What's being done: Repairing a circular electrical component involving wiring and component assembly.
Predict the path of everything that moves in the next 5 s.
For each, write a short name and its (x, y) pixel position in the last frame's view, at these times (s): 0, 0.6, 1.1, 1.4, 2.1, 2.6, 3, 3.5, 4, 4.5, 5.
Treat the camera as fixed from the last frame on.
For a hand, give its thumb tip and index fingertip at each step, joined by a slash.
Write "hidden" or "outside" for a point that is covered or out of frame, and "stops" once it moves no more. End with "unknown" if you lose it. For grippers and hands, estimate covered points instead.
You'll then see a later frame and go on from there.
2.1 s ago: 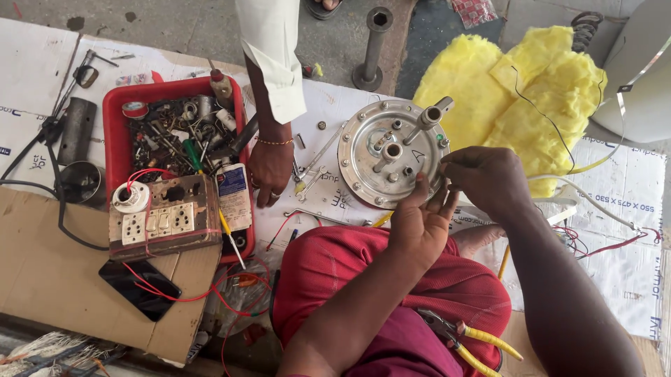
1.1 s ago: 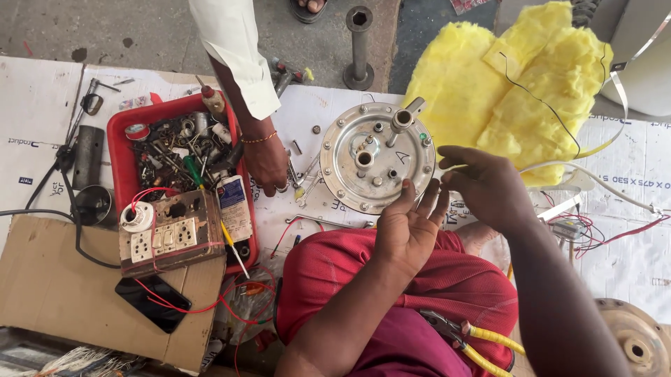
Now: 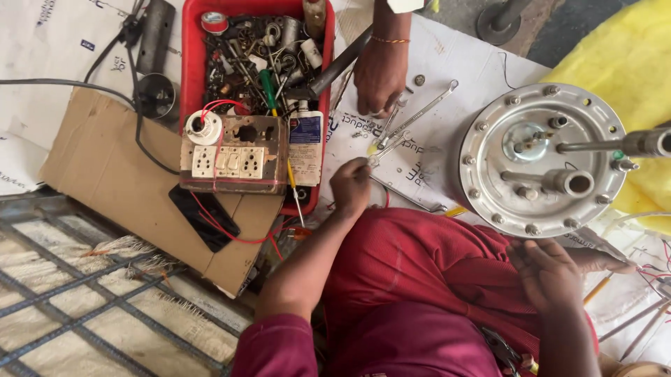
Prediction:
left hand: (366, 167)/(367, 162) (412, 194)/(417, 196) (505, 275)/(486, 252) (573, 247)/(568, 232) (573, 192)/(575, 180) (563, 177)/(567, 166) (574, 174)/(576, 163) (567, 173)/(572, 165) (565, 176)/(576, 167) (580, 175)/(591, 166) (566, 178)/(571, 165)
right hand: (534, 244)/(529, 238) (505, 250)/(498, 249) (505, 294)/(502, 272) (616, 248)/(623, 225) (603, 194)/(602, 176) (596, 188)/(611, 173) (601, 185)/(629, 160) outside/(625, 194) (601, 191)/(615, 165) (602, 184)/(617, 169) (586, 186)/(600, 170)

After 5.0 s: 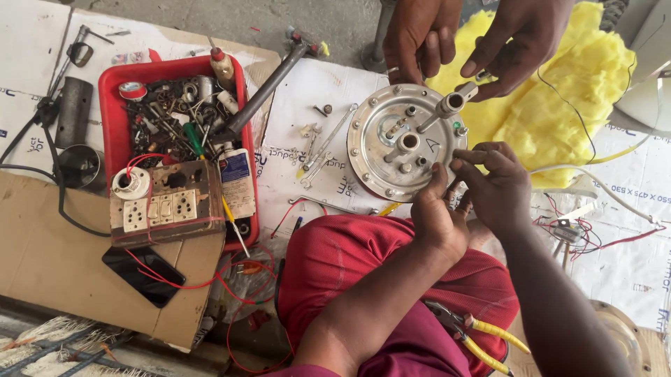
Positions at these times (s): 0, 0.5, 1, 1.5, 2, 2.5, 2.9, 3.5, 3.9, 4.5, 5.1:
round steel heater tank with bolted lid and pipes: (406, 142) (406, 142) (406, 142) (406, 142) (417, 150) (426, 158) stops
left hand: (436, 167)/(442, 158) (440, 166)/(448, 157) (445, 166)/(452, 160) (449, 167)/(452, 163) (444, 180)/(450, 178) (396, 218)/(375, 197) (330, 228)/(318, 220) (389, 258)/(380, 249) (362, 246)/(358, 241) (365, 243)/(362, 238) (488, 257)/(488, 242)
right hand: (454, 170)/(458, 156) (460, 159)/(467, 155) (459, 166)/(466, 161) (464, 164)/(470, 158) (499, 195)/(494, 189) (486, 219)/(485, 215) (480, 224)/(481, 217) (484, 233)/(486, 237) (486, 217)/(484, 217) (476, 208)/(476, 206) (492, 262)/(491, 247)

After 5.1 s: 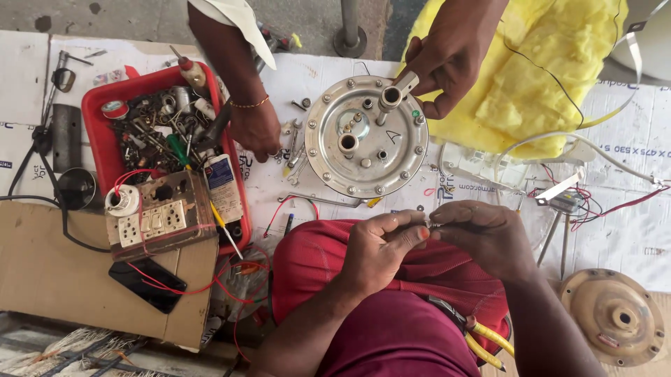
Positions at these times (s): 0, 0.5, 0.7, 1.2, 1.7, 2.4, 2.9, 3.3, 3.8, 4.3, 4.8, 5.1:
small metal bolt with washer: (431, 224) (425, 233) (423, 229) (415, 235) (416, 232) (418, 233) (423, 241) (424, 239) (421, 240) (416, 246) (418, 257) (417, 259)
left hand: (423, 232)/(426, 217) (424, 244)/(423, 233) (416, 239)/(416, 232) (413, 242)/(415, 237) (411, 241)/(410, 238) (411, 241)/(414, 232) (413, 249)/(414, 241) (408, 243)/(410, 239) (408, 244)/(409, 242) (409, 245)/(408, 245) (410, 253)/(409, 253) (408, 256)/(409, 253)
right hand: (440, 236)/(438, 221) (441, 233)/(434, 220) (440, 236)/(432, 215) (425, 229)/(419, 222) (430, 247)/(418, 226) (433, 237)/(419, 223) (426, 252)/(419, 240) (428, 250)/(417, 241) (425, 252)/(415, 243) (427, 248)/(419, 243) (431, 254)/(424, 250) (430, 257)/(425, 254)

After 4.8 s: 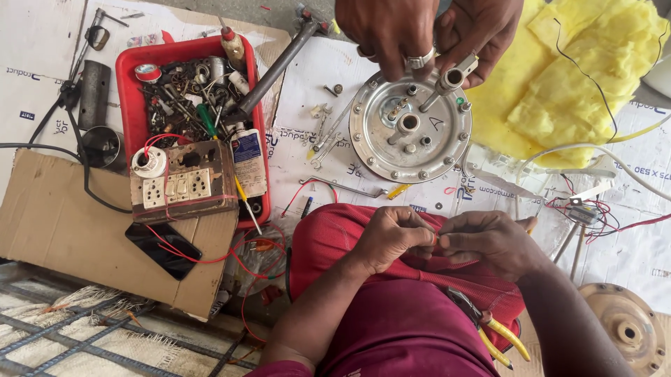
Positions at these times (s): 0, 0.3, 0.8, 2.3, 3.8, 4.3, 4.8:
small metal bolt with washer: (437, 240) (435, 243) (435, 237) hidden (428, 229) (436, 218) (432, 219)
left hand: (431, 234)/(429, 234) (428, 237)/(428, 235) (429, 235)/(434, 227) (421, 215)/(426, 211) (420, 222)/(419, 217) (397, 240)/(386, 238) (276, 267)/(254, 251)
right hand: (449, 240)/(441, 236) (449, 242)/(442, 240) (445, 236)/(439, 234) (450, 224)/(444, 222) (441, 225)/(432, 222) (448, 217)/(438, 212) (443, 218)/(433, 215)

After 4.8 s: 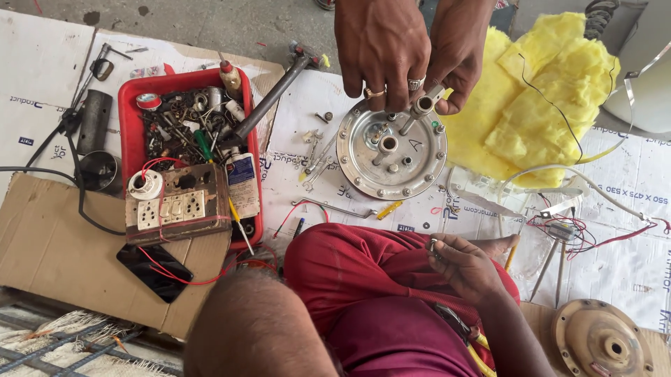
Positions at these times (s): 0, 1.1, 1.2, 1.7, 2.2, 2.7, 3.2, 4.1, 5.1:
round steel heater tank with bolted lid and pipes: (391, 147) (391, 147) (391, 147) (391, 147) (399, 158) (399, 158) (409, 155) (403, 144) (404, 144)
small metal bolt with washer: (432, 245) (433, 237) (434, 234) (458, 192) (450, 204) (444, 226) (451, 224) hidden hidden
left hand: (304, 279)/(286, 265) (303, 290)/(292, 259) (319, 280)/(309, 250) (362, 211)/(344, 184) (411, 211)/(350, 164) (411, 195)/(354, 158) (406, 192)/(369, 160) (392, 166)/(367, 128) (378, 160)/(353, 130)
right hand: (442, 244)/(433, 241) (445, 235)/(435, 230) (445, 233)/(434, 228) (472, 191)/(462, 189) (462, 205)/(453, 203) (455, 223)/(445, 221) (462, 223)/(452, 220) (467, 117)/(456, 119) (467, 120)/(451, 122)

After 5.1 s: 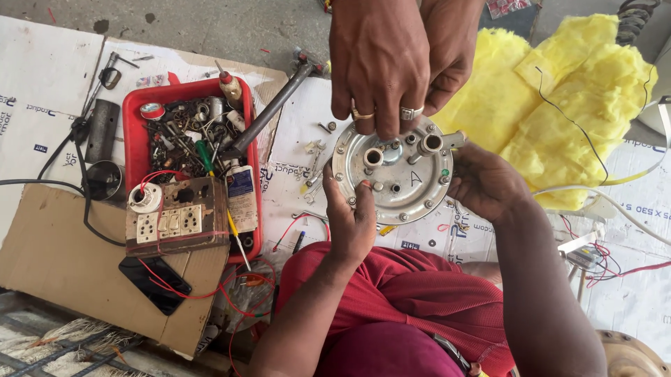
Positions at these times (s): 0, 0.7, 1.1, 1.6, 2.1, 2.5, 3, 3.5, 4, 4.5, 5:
round steel heater tank with bolted lid and pipes: (392, 168) (392, 169) (391, 169) (384, 163) (381, 160) (375, 162) (375, 163) (374, 164) (373, 163) (380, 149) (378, 149)
small metal bolt with washer: hidden hidden hidden hidden hidden hidden (460, 181) (462, 179) (465, 179) (472, 181) (479, 183)
left hand: (363, 185)/(338, 154) (362, 184)/(340, 157) (361, 183)/(339, 155) (352, 168)/(334, 136) (332, 202)/(336, 226) (401, 173)/(419, 168) (418, 175)/(418, 167) (417, 176)/(420, 166) (416, 174)/(417, 166) (422, 159)/(426, 152) (419, 161)/(421, 153)
right hand: (457, 145)/(441, 146) (451, 147)/(440, 145) (454, 149)/(444, 146) (446, 154)/(434, 158) (444, 155)/(434, 162) (435, 154)/(432, 162) (475, 160)/(457, 163) (464, 179)/(456, 164) (463, 180)/(453, 164) (486, 184)/(476, 170) (481, 194)/(473, 166)

